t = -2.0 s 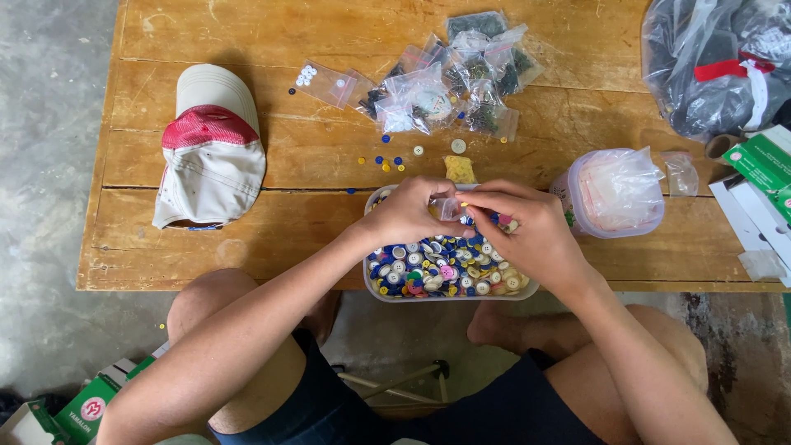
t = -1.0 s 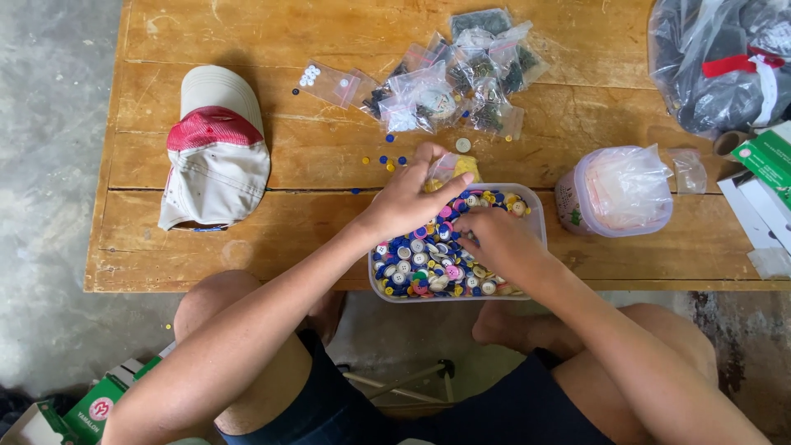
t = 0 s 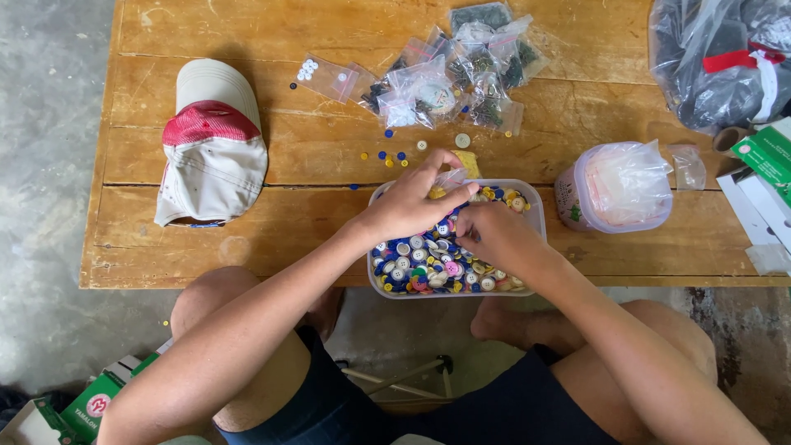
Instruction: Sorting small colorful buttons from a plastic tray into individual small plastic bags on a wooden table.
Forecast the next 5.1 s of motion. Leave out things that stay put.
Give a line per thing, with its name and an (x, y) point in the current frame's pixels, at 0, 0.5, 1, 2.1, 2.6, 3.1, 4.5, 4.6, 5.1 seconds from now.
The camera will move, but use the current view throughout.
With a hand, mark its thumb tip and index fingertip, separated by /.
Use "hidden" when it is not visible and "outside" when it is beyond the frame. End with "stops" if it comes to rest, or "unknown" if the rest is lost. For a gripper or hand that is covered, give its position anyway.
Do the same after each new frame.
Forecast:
small clear zip bag of yellow buttons: (447, 183) (447, 185) (447, 188) (446, 202) (440, 218) (452, 207) stops
left hand: (475, 186)/(462, 168) (475, 186)/(462, 169) (476, 193)/(463, 174) (447, 215)/(455, 190) (430, 224)/(449, 202) (446, 220)/(464, 189) stops
right hand: (460, 239)/(461, 237) (467, 238)/(460, 226) (455, 235)/(456, 229) (458, 213)/(453, 207) (483, 229)/(475, 224) (465, 231)/(461, 224) (481, 232)/(477, 219) (483, 225)/(478, 214) (470, 243)/(467, 233)

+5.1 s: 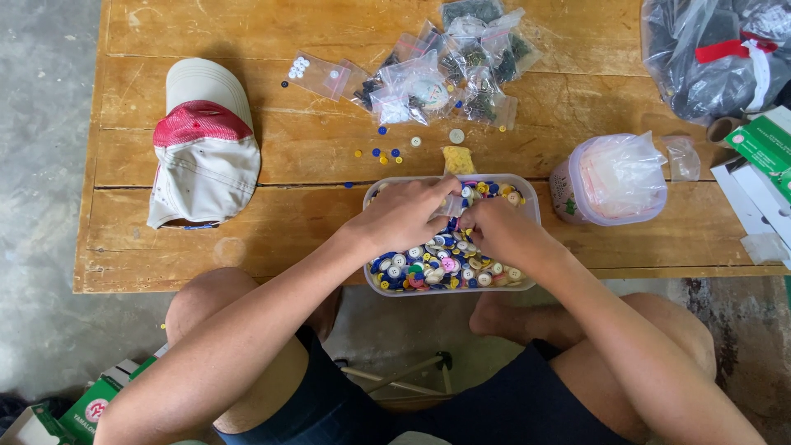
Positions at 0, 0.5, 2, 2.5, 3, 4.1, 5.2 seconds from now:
small clear zip bag of yellow buttons: (449, 205) (447, 205) (440, 187) (439, 182) (437, 181) (443, 202) (446, 194)
left hand: (443, 220)/(460, 187) (442, 223)/(459, 190) (455, 198)/(464, 175) (459, 198)/(458, 176) (462, 192)/(456, 171) (468, 222)/(469, 198) (470, 218)/(461, 194)
right hand: (465, 238)/(462, 228) (468, 246)/(462, 231) (466, 212)/(465, 194) (464, 209)/(466, 190) (475, 199)/(472, 180) (465, 207)/(452, 185) (471, 184)/(469, 171)

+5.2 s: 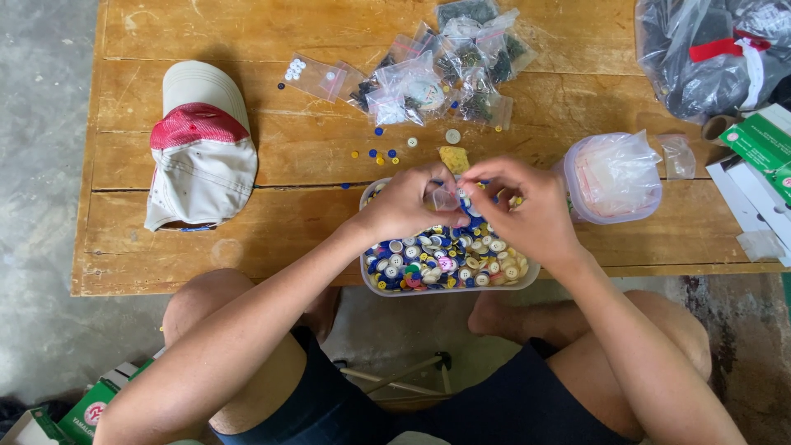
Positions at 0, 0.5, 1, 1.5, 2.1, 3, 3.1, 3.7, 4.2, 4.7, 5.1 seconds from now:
small clear zip bag of yellow buttons: (442, 195) (422, 159) (420, 155) (421, 157) (418, 143) (430, 151) (430, 150) (435, 161) (442, 186) (435, 179) (431, 181)
left hand: (466, 218)/(457, 194) (441, 140)/(440, 155) (435, 164)/(417, 151) (425, 150)/(418, 137) (439, 146)/(420, 133) (449, 154)/(432, 135) (447, 155)/(433, 137) (453, 168)/(438, 145) (454, 197)/(456, 167) (456, 193)/(461, 166) (442, 193)/(451, 165)
right hand: (466, 185)/(464, 171) (460, 224)/(454, 214) (452, 213)/(456, 210) (460, 236)/(448, 224) (398, 293)/(389, 293) (448, 237)/(443, 231) (446, 248)/(435, 242) (441, 251)/(440, 250) (453, 225)/(452, 211) (466, 206)/(467, 191) (455, 240)/(450, 236)

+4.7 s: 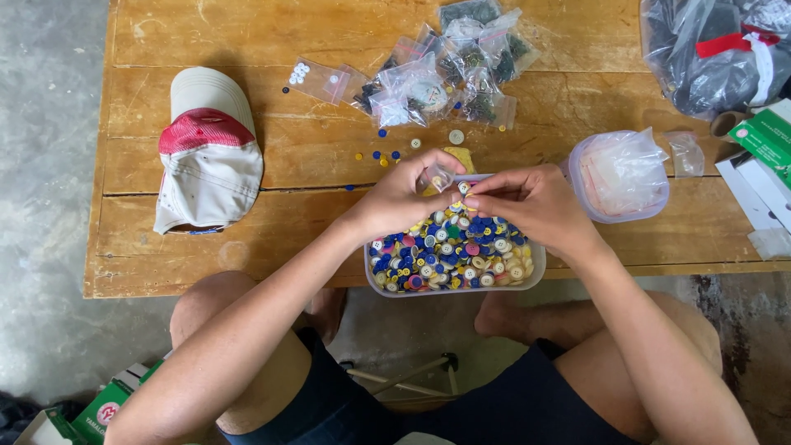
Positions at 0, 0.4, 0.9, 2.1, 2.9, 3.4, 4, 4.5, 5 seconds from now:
small clear zip bag of yellow buttons: (436, 179) (432, 182) (430, 221) (432, 230) (427, 205) (421, 197) (424, 191) (425, 188) (444, 209)
small yellow buttons: hidden hidden hidden hidden (454, 212) (460, 200) (459, 196) (467, 189) (455, 205)
left hand: (458, 194)/(463, 167) (444, 193)/(453, 166) (422, 234)/(435, 216) (416, 235)/(421, 220) (445, 212)/(451, 209) (453, 200)/(452, 195) (448, 197)/(452, 192) (454, 191)/(458, 185) (472, 229)/(477, 178)
right hand: (468, 207)/(469, 192) (458, 241)/(453, 237) (458, 258)/(459, 253) (460, 242)/(460, 242) (451, 222)/(453, 208) (461, 210)/(460, 194) (454, 210)/(456, 189) (462, 201)/(464, 186) (457, 210)/(452, 199)

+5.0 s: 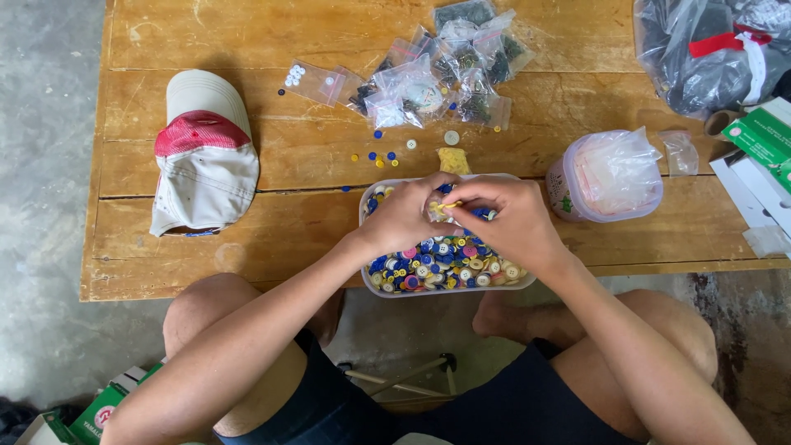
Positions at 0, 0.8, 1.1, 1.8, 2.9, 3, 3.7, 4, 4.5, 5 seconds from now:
small clear zip bag of yellow buttons: (439, 209) (438, 209) (440, 202) (444, 158) (436, 154) (436, 154) (424, 146) (421, 149) (424, 153) (431, 157)
left hand: (466, 229)/(471, 178) (460, 225)/(463, 182) (469, 228)/(468, 177) (461, 174)/(454, 157) (425, 142)/(444, 134) (424, 143)/(441, 134) (405, 128)/(430, 118) (403, 130)/(429, 120) (406, 134)/(432, 125) (413, 139)/(436, 130)
right hand: (451, 210)/(446, 199) (445, 208)/(443, 202) (451, 202)/(451, 206) (498, 203)/(509, 199) (455, 228)/(456, 224) (456, 229)/(457, 226) (408, 276)/(388, 271) (406, 275)/(382, 272) (413, 270)/(398, 270) (415, 257)/(401, 251)

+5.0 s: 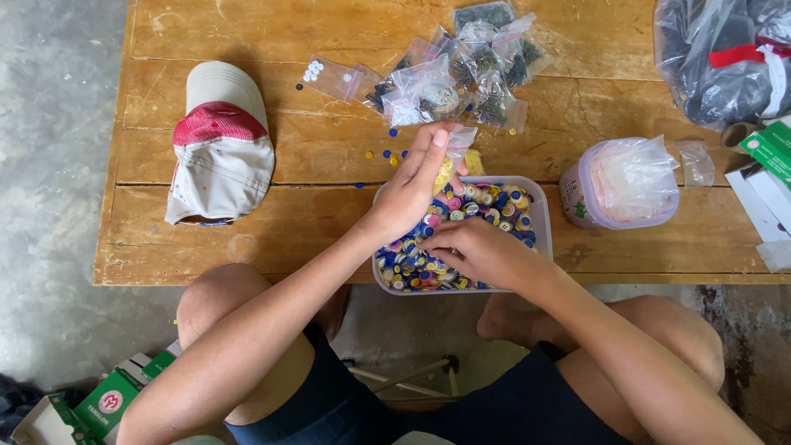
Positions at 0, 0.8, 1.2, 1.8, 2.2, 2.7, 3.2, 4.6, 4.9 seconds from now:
small clear zip bag of yellow buttons: (452, 156) (453, 157) (455, 158) (451, 165) (451, 165) (455, 168) (452, 168) (445, 165) (456, 197)
left hand: (436, 137)/(457, 130) (436, 140)/(461, 132) (447, 144)/(464, 136) (464, 161)/(468, 150) (468, 161)/(472, 150) (472, 163)/(477, 152) (471, 161)/(478, 151) (476, 177)/(479, 165) (484, 213)/(482, 201)
right hand: (429, 256)/(415, 250) (452, 264)/(437, 258) (441, 257)/(433, 253) (438, 256)/(431, 259) (435, 251)/(426, 251) (429, 262)/(427, 257) (425, 258)/(422, 254) (493, 182)/(491, 170) (490, 188)/(487, 176)

